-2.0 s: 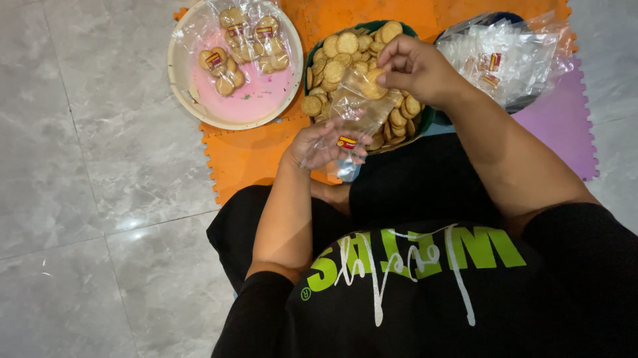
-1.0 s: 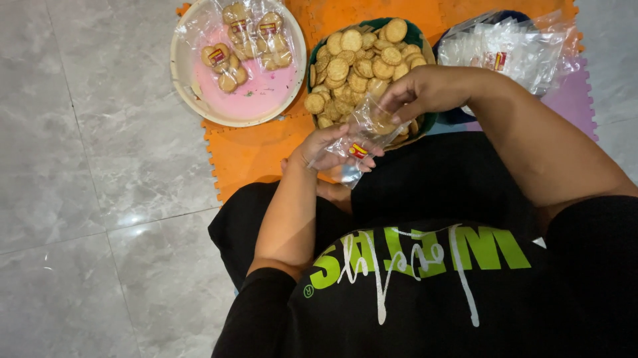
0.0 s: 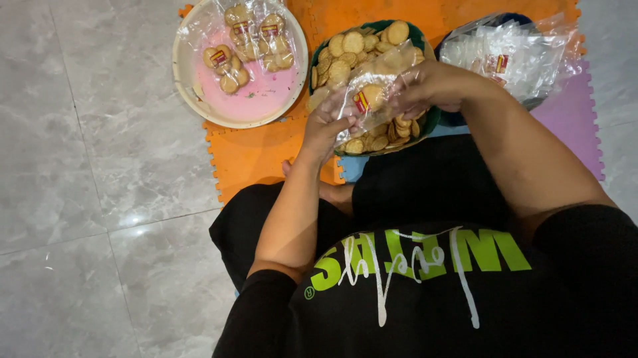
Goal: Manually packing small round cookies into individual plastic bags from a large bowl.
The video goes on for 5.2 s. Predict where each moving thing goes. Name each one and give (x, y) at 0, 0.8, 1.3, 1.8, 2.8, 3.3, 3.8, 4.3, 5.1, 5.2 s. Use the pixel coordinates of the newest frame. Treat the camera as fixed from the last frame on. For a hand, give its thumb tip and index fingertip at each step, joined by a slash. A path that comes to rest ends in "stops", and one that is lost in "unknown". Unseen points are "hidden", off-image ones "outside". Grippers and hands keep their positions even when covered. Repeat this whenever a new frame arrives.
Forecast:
clear plastic bag with red label: (371, 92) (353, 82) (352, 80) (350, 82) (354, 85) (355, 91) (358, 89) (356, 89) (357, 145) (354, 140)
round golden cookie: (372, 96) (340, 86) (333, 82) (332, 86) (332, 87) (337, 90) (343, 91) (340, 93) (347, 147) (345, 145)
round golden cookie: hidden hidden hidden hidden (402, 66) (385, 90) (368, 102) (365, 104) (368, 140) (366, 137)
left hand: (352, 120)/(345, 90) (338, 110)/(331, 95) (333, 108)/(328, 104) (333, 107)/(323, 88) (334, 106)/(321, 86) (336, 108)/(325, 87) (341, 109)/(330, 87) (339, 107)/(329, 90) (357, 126)/(362, 125) (356, 126)/(360, 121)
right hand: (398, 102)/(391, 99) (392, 70)/(381, 65) (380, 104)/(390, 89) (398, 96)/(397, 77) (416, 70)/(418, 53) (395, 85)/(391, 77) (382, 103)/(377, 92) (380, 106)/(368, 93) (361, 113)/(368, 112) (355, 111)/(361, 113)

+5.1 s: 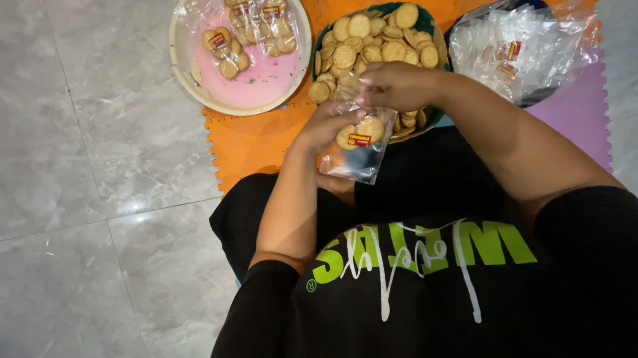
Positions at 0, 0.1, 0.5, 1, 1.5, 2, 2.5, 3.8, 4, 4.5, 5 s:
clear plastic bag with red label: (359, 134) (356, 130) (358, 111) (358, 108) (366, 87) (362, 61) (351, 68) (327, 74) (331, 80) (336, 82) (337, 83)
round golden cookie: (349, 137) (346, 135) (345, 131) (346, 131) (347, 119) (324, 79) (309, 74) (288, 99) (293, 99) stops
round golden cookie: (371, 129) (368, 127) (367, 125) (366, 127) (369, 121) (341, 95) (323, 94) (305, 113) (310, 115) stops
left hand: (359, 115)/(364, 113) (358, 115)/(363, 110) (358, 117)/(361, 112) (359, 113)/(361, 111) (360, 115)/(362, 109) (322, 85)/(322, 73) (310, 82)/(310, 68) (298, 105)/(290, 96) (303, 104)/(294, 95) stops
right hand: (363, 101)/(370, 101) (357, 100)/(364, 101) (351, 84)/(359, 80) (349, 84)/(359, 80) (364, 61)/(370, 55) (393, 20)/(390, 27) (413, 74)/(407, 85) (409, 35)/(411, 33) (410, 32)/(416, 20) (405, 37)/(410, 26) (408, 38)/(411, 26)

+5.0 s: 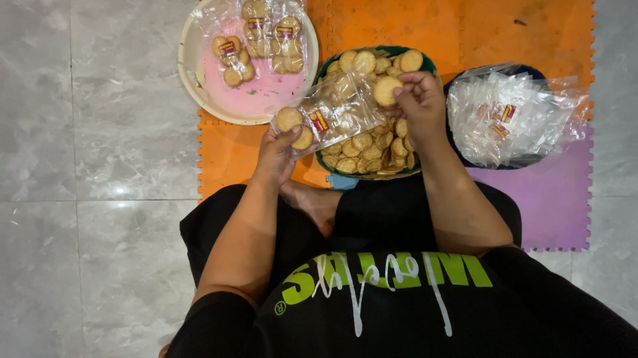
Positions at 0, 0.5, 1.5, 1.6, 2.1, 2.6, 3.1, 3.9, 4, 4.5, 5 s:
clear plastic bag with red label: (329, 113) (328, 114) (335, 123) (335, 118) (336, 118) (336, 120) (335, 121) (330, 108) (328, 106) (313, 96) (312, 97)
round golden cookie: (289, 120) (289, 120) (298, 125) (300, 122) (300, 121) (302, 120) (301, 121) (290, 118) (287, 117) (273, 114) (272, 115)
round golden cookie: (301, 137) (301, 138) (309, 142) (312, 139) (311, 139) (313, 140) (312, 141) (307, 136) (304, 134) (290, 130) (290, 131)
round golden cookie: (388, 92) (385, 94) (361, 123) (361, 116) (335, 126) (329, 124) (325, 121) (312, 108) (309, 106) (290, 101) (290, 102)
left hand: (298, 127)/(291, 119) (297, 127)/(290, 119) (307, 130)/(304, 118) (308, 129)/(306, 118) (310, 127)/(305, 117) (308, 123)/(308, 120) (310, 124)/(310, 119) (310, 119)/(306, 118) (303, 118)/(306, 116) (287, 115)/(286, 115) (286, 113)/(284, 113)
right hand: (398, 87)/(402, 78) (394, 88)/(396, 77) (362, 129)/(357, 104) (360, 126)/(362, 99) (357, 135)/(357, 121) (355, 136)/(349, 121) (358, 140)/(347, 126) (361, 116)/(360, 107) (371, 100)/(368, 95) (352, 150)/(358, 129) (354, 140)/(357, 130)

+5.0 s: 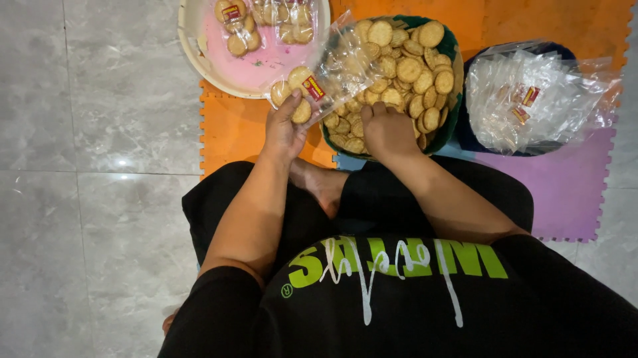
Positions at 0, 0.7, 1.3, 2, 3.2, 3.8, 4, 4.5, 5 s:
clear plastic bag with red label: (325, 76) (322, 76) (334, 86) (337, 93) (341, 95) (343, 97) stops
round golden cookie: (282, 93) (279, 92) (287, 94) (293, 96) (298, 98) (300, 98) stops
round golden cookie: (300, 111) (297, 111) (302, 113) (307, 117) (313, 119) stops
round golden cookie: (301, 80) (298, 79) (310, 84) (317, 89) (324, 92) (326, 92) stops
round golden cookie: hidden (384, 79) (392, 69) (377, 88) (356, 108) (353, 107) (348, 110) (339, 114) (336, 116)
left hand: (296, 92)/(294, 91) (294, 95)/(296, 91) (303, 99)/(306, 93) (310, 104)/(311, 96) (320, 105)/(313, 103) (321, 104)/(314, 103) stops
right hand: (366, 123)/(369, 112) (393, 82)/(400, 66) (404, 72)/(413, 61) (390, 81)/(388, 75) (364, 120)/(363, 95) (362, 117)/(362, 90) (363, 117)/(361, 95) (366, 120)/(358, 106) (369, 123)/(357, 110)

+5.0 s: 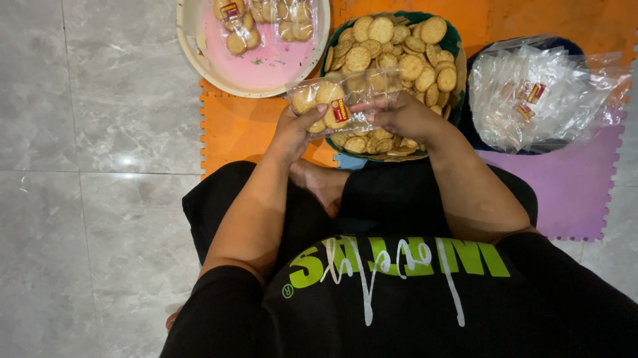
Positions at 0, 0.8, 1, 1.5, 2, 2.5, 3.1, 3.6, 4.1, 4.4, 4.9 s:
clear plastic bag with red label: (345, 101) (345, 102) (342, 99) (328, 76) (332, 80) (332, 82) (332, 82) (334, 86) (337, 90) stops
round golden cookie: (304, 100) (304, 101) (299, 96) (282, 89) (287, 92) (288, 92) (285, 92) (288, 94) stops
round golden cookie: (316, 122) (316, 124) (312, 119) (298, 109) (302, 112) (303, 112) (300, 112) (303, 114) stops
round golden cookie: (330, 94) (329, 95) (324, 90) (302, 76) (306, 80) (309, 82) (306, 81) (311, 84) stops
round golden cookie: (337, 116) (337, 119) (333, 114) (316, 98) (320, 102) (322, 104) (319, 103) (322, 106) stops
round golden cookie: hidden hidden hidden hidden hidden hidden (398, 61) (395, 63) (384, 67) stops
left hand: (325, 106)/(320, 102) (328, 109)/(322, 102) (323, 104)/(316, 96) (298, 94)/(302, 88) (306, 95)/(300, 86) (308, 98)/(302, 87) (303, 99)/(304, 88) (307, 100)/(305, 89) stops
right hand: (371, 122)/(359, 110) (377, 130)/(356, 110) (375, 120)/(363, 103) (391, 82)/(388, 80) (366, 132)/(361, 115) (365, 136)/(362, 126) (403, 70)/(414, 49) (406, 67)/(408, 48) (396, 77)/(401, 58) (397, 75)/(406, 59) (396, 78)/(402, 64)

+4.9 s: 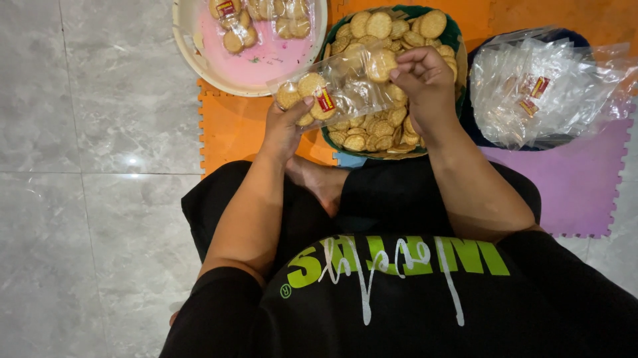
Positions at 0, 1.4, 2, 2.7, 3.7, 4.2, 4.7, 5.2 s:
clear plastic bag with red label: (334, 88) (340, 96) (344, 93) (317, 69) (318, 68) (324, 75) (332, 84) (337, 89)
round golden cookie: (289, 95) (298, 96) (304, 98) (275, 88) (275, 90) (280, 91) (287, 94) (293, 95)
round golden cookie: (303, 116) (310, 119) (318, 120) (292, 108) (293, 110) (297, 111) (302, 115) (306, 117)
round golden cookie: (311, 86) (321, 89) (327, 89) (291, 73) (292, 74) (298, 78) (307, 82) (315, 86)
round golden cookie: (323, 108) (331, 114) (339, 112) (308, 92) (310, 95) (315, 99) (321, 104) (325, 110)
round golden cookie: (381, 66) (352, 91) (352, 82) (314, 59) (316, 60) (323, 67) (333, 76) (342, 86)
round golden cookie: hidden hidden hidden hidden (383, 70) (397, 56) (393, 61) (377, 87)
left hand: (308, 102)/(305, 89) (321, 103)/(312, 97) (324, 109)/(324, 100) (293, 90)/(290, 84) (293, 94)/(296, 86) (298, 98)/(301, 87) (306, 103)/(304, 88) (311, 107)/(311, 94)
right hand: (393, 75)/(399, 61) (367, 105)/(363, 87) (367, 96)/(370, 74) (355, 117)/(354, 113) (388, 77)/(391, 65) (405, 61)/(417, 45) (401, 63)/(406, 46) (385, 74)/(380, 72)

